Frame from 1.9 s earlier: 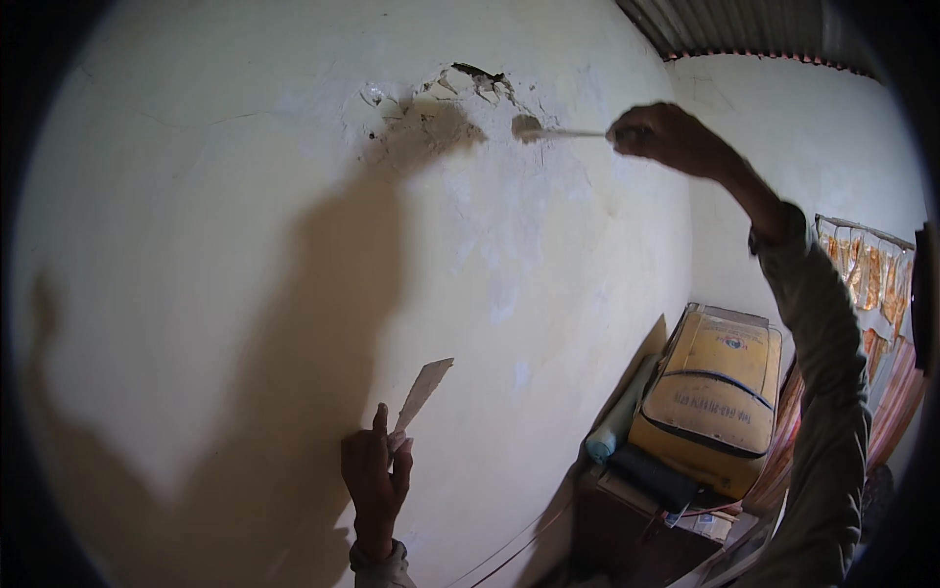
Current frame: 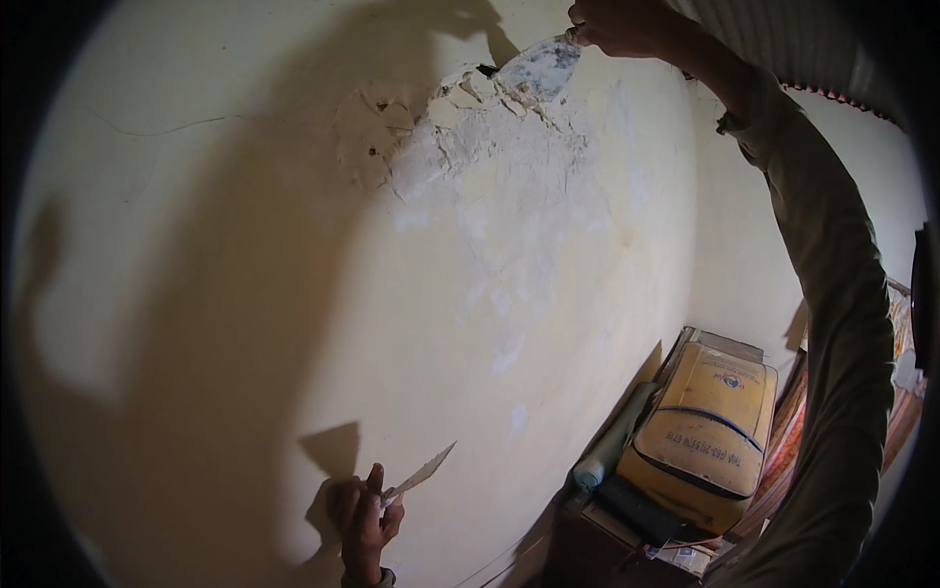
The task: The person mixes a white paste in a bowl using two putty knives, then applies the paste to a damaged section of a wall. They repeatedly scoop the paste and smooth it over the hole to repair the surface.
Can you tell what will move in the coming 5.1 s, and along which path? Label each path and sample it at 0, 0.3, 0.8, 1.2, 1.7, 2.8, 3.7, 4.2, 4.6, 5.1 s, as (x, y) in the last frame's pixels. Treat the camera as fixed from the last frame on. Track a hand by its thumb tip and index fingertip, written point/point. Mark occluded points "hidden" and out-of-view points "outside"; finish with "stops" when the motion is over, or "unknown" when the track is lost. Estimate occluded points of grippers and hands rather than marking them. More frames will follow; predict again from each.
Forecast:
wide putty knife: (543, 66) (544, 70) (538, 68) (536, 70) (534, 63) (532, 69) (544, 75) (566, 53) (572, 66) (561, 53)
narrow putty knife: (416, 478) (402, 464) (492, 145) (509, 95) (533, 91) (513, 132) (513, 127) (515, 125) (517, 124) (528, 124)
left hand: (391, 495)/(375, 466) (395, 483)/(366, 455) (480, 231)/(483, 178) (463, 143)/(479, 105) (490, 137)/(512, 113) (495, 195)/(504, 162) (496, 193)/(504, 154) (501, 185)/(501, 152) (502, 188)/(506, 152) (508, 178)/(509, 156)
right hand: (593, 36)/(613, 31) (589, 41)/(612, 36) (584, 39)/(594, 36) (574, 41)/(585, 37) (572, 36)/(582, 32) (564, 37)/(573, 25) (579, 50)/(595, 46) (615, 52)/(623, 50) (615, 87)/(613, 99) (584, 17)/(588, 23)

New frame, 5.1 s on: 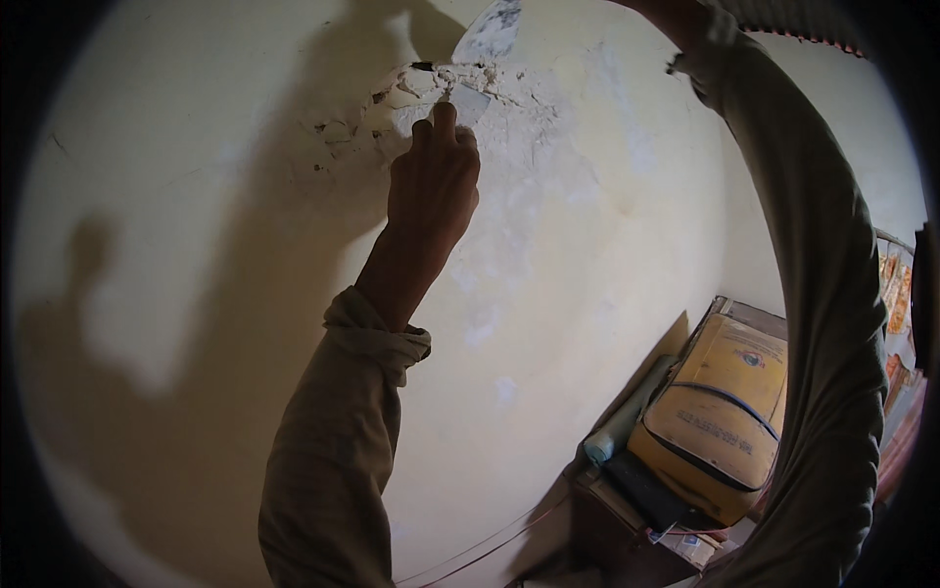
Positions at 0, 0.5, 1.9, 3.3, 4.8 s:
wide putty knife: (492, 31) outside (501, 52) (514, 37) (548, 478)
narrow putty knife: (464, 109) (477, 97) (457, 114) (439, 159) (488, 524)
left hand: (451, 164)/(449, 143) (455, 162)/(454, 144) (437, 171)/(441, 146) (417, 234)/(431, 183) (469, 577)/(470, 549)
right hand: outside outside (553, 47)/(554, 41) (558, 49)/(550, 48) (590, 503)/(576, 494)

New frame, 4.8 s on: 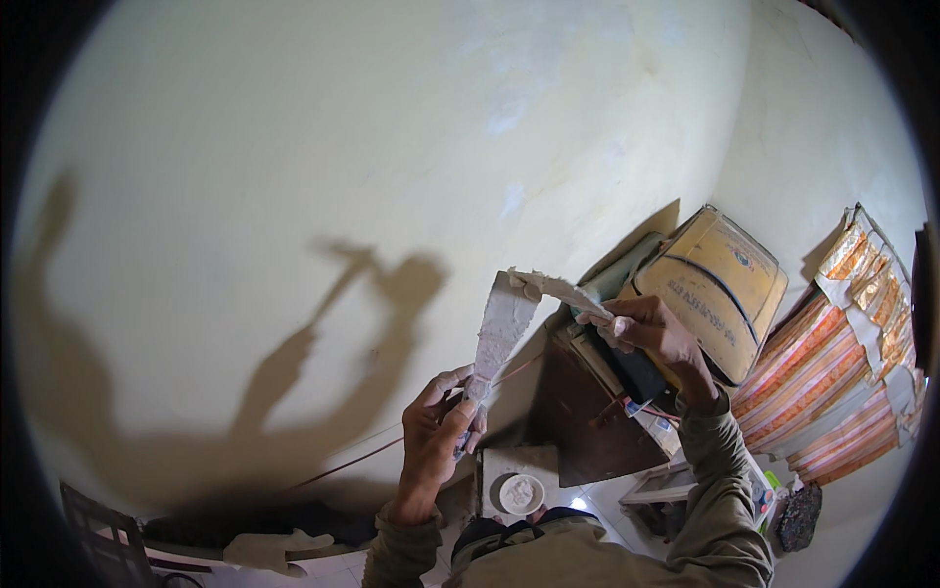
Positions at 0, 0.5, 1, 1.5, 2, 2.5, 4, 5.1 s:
wide putty knife: (566, 293) (541, 315) (573, 310) (567, 357) (554, 356) (554, 349) (549, 348) (567, 341)
narrow putty knife: (498, 337) (492, 366) (465, 375) (502, 378) (497, 386) (502, 393) (508, 394) (496, 382)
left hand: (472, 405)/(472, 371) (464, 429)/(464, 395) (446, 428)/(446, 400) (468, 426)/(471, 399) (465, 437)/(470, 410) (469, 441)/(472, 414) (482, 452)/(484, 424) (474, 440)/(473, 411)
right hand: (612, 326)/(591, 319) (586, 343)/(577, 322) (615, 331)/(597, 357) (602, 353)/(586, 381) (591, 354)/(588, 379) (588, 349)/(584, 373) (574, 366)/(566, 350) (591, 373)/(586, 360)

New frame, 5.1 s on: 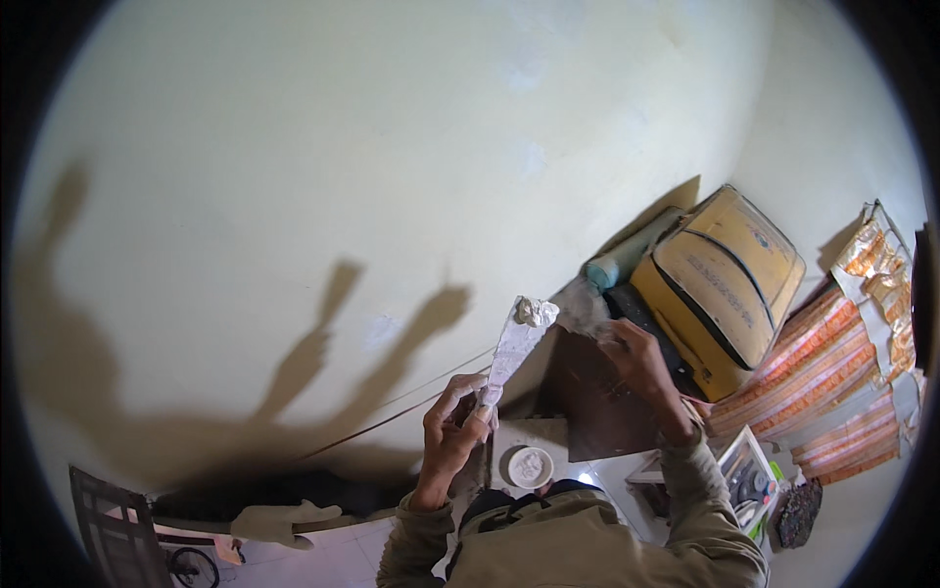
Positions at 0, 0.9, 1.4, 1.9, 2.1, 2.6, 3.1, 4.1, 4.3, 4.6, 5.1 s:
wide putty knife: (585, 312) (616, 260) outside hidden hidden hidden hidden hidden hidden hidden hidden
narrow putty knife: (511, 350) (421, 296) (286, 131) (277, 162) (274, 170) (276, 174) (274, 178) (268, 174) (264, 176) (262, 176) (242, 184)
left hand: (487, 410)/(487, 380) (396, 348)/(392, 322) (280, 195)/(268, 169) (282, 217)/(263, 195) (282, 222)/(267, 198) (278, 221)/(265, 203) (281, 226)/(263, 201) (280, 221)/(260, 199) (277, 223)/(259, 201) (273, 220)/(261, 201) (259, 223)/(245, 205)
right hand: (608, 346)/(603, 332) (656, 319)/(651, 260) unknown

